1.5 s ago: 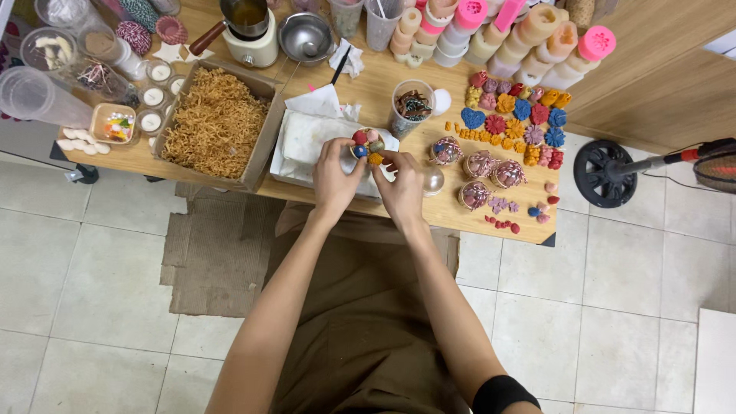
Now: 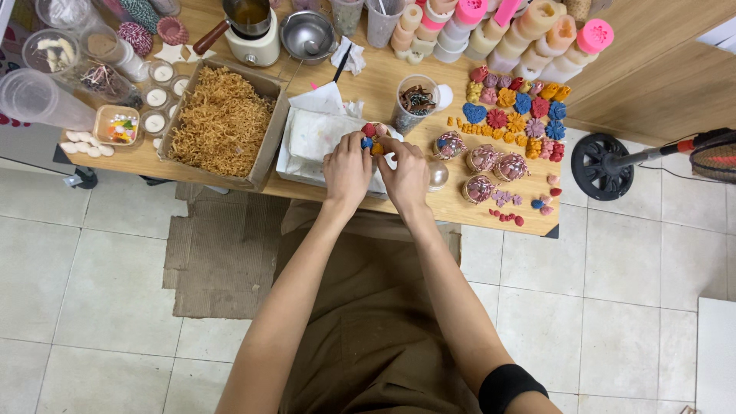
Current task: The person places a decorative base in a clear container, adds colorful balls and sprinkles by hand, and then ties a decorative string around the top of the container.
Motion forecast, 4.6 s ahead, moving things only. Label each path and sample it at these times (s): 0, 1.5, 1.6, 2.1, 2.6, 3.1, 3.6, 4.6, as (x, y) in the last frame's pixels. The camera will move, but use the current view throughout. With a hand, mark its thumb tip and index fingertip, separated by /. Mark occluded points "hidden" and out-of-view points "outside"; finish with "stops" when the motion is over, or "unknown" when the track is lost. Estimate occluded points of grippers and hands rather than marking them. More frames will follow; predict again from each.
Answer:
left hand: (367, 150)/(361, 135) (382, 157)/(377, 142) (382, 156)/(378, 141) (383, 158)/(365, 120) (317, 161)/(294, 135) (134, 141)/(110, 130) (133, 75)/(101, 49) (147, 93)/(134, 67)
right hand: (378, 158)/(381, 141) (389, 142)/(391, 134) (390, 143)/(389, 132) (424, 132)/(429, 118) (405, 156)/(410, 140) (282, 205)/(273, 186) (308, 225)/(301, 209) (319, 207)/(312, 194)

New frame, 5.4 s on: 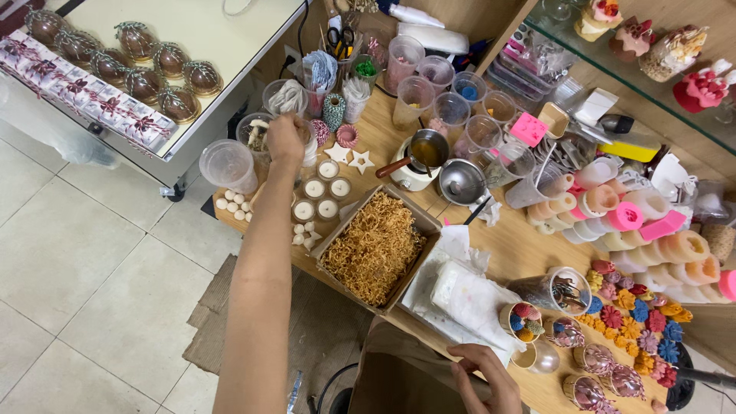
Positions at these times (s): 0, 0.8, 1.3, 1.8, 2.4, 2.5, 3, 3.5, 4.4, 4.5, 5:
round brown kraft tag: hidden hidden hidden (520, 388) outside outside (495, 388) (430, 361) outside outside outside
round brown kraft tag: hidden hidden hidden hidden hidden hidden (510, 400) (456, 310) (474, 321) stops
left hand: (297, 126)/(299, 123) (303, 126)/(293, 129) (416, 219)/(419, 210) (500, 373)/(498, 365) outside outside (481, 385)/(479, 376) (419, 365)/(416, 353) (500, 411)/(494, 396) outside/(502, 398) outside/(520, 404)
right hand: (455, 367)/(454, 351) (455, 361)/(452, 343) (479, 345)/(474, 327) (541, 405)/(537, 392) outside outside (518, 400)/(509, 394) (462, 318)/(455, 318) outside/(505, 400) outside/(519, 410) outside

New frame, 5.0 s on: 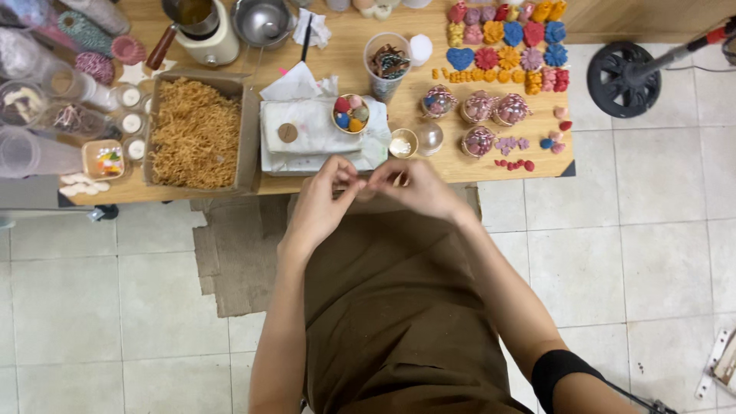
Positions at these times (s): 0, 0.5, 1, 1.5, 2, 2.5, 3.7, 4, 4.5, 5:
round brown kraft tag: (365, 191) (350, 103) (350, 107) (352, 108) (353, 107) (354, 106) (355, 111) stops
left hand: (361, 183)/(350, 175) (341, 197)/(332, 189) (333, 204)/(326, 195) (332, 205)/(325, 197) (331, 205)/(324, 196) (349, 206)/(343, 197) (331, 214)/(325, 206) stops
right hand: (377, 185)/(373, 181) (359, 97)/(360, 94) (358, 102)/(354, 94) (359, 104)/(355, 96) (364, 88)/(358, 71) (361, 102)/(356, 92) (361, 105)/(349, 102) (361, 107)/(349, 106) stops

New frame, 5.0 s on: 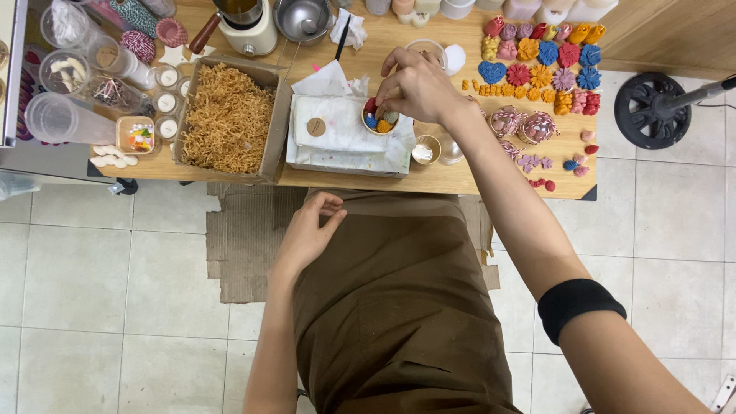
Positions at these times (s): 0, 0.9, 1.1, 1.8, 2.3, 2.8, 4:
left hand: (344, 211)/(339, 204) (351, 207)/(345, 199) (348, 211)/(342, 203) (347, 212)/(343, 204) (350, 208)/(345, 201) (387, 151)/(350, 89) (378, 135)/(331, 107)
right hand: (387, 109)/(381, 101) (386, 107)/(381, 96) (385, 100)/(389, 95) (386, 106)/(394, 101) (383, 108)/(390, 102) (468, 83)/(466, 79) (443, 153)/(442, 131)

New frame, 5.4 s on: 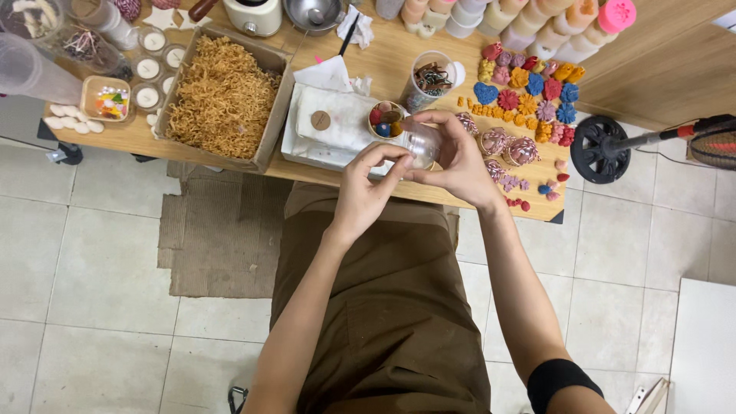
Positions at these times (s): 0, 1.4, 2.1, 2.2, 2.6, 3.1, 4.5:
clear plastic dome lid: (414, 146) (402, 158) (412, 180) (411, 180) (406, 172) (453, 113) (400, 119)
clear plastic dome lid: (424, 141) (450, 160) (458, 162) stops
left hand: (407, 161)/(405, 158) (388, 161)/(393, 162) (397, 181)/(400, 181) (395, 181)/(399, 181) (387, 179)/(391, 178) (370, 161)/(365, 150) (359, 136)/(360, 120)
right hand: (406, 175)/(416, 117) (441, 176)/(450, 140) (410, 204)/(419, 152) (406, 205)/(417, 150) (400, 197)/(410, 147) (440, 121)/(464, 86) (393, 141)/(405, 97)

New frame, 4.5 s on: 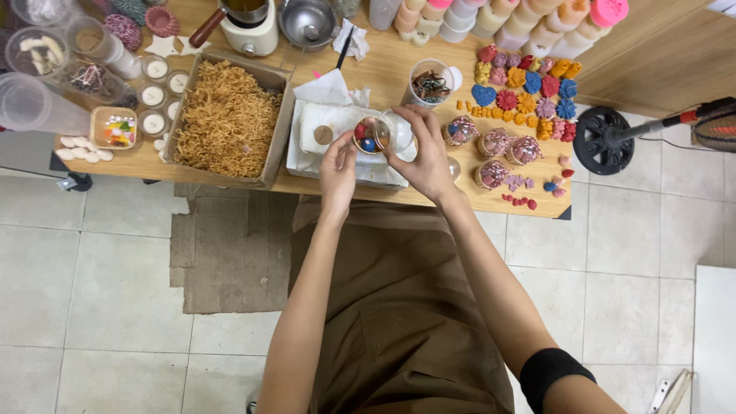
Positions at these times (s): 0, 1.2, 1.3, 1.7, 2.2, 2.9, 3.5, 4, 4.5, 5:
clear plastic dome lid: (392, 131) (373, 136) stops
tall clear plastic cup of decorative strings: (427, 87) (427, 87) (427, 87) (427, 87) (427, 87) (427, 87) (434, 90) (447, 82) (442, 136) (471, 166)
left hand: (354, 149)/(354, 133) (355, 138)/(358, 133) (356, 140)/(358, 135) (355, 139)/(358, 132) (357, 139)/(355, 131) (348, 151)/(331, 137) (361, 190)/(357, 176) (392, 201)/(387, 182) (450, 148)/(459, 143) (461, 164)/(487, 170)
right hand: (387, 153)/(395, 110) (375, 157)/(363, 116) (375, 157)/(365, 118) (376, 157)/(365, 116) (384, 165)/(392, 104) (419, 177)/(434, 147) (436, 117)/(458, 72) (442, 99)/(473, 56) (471, 168)/(511, 132) (516, 199)/(515, 184)

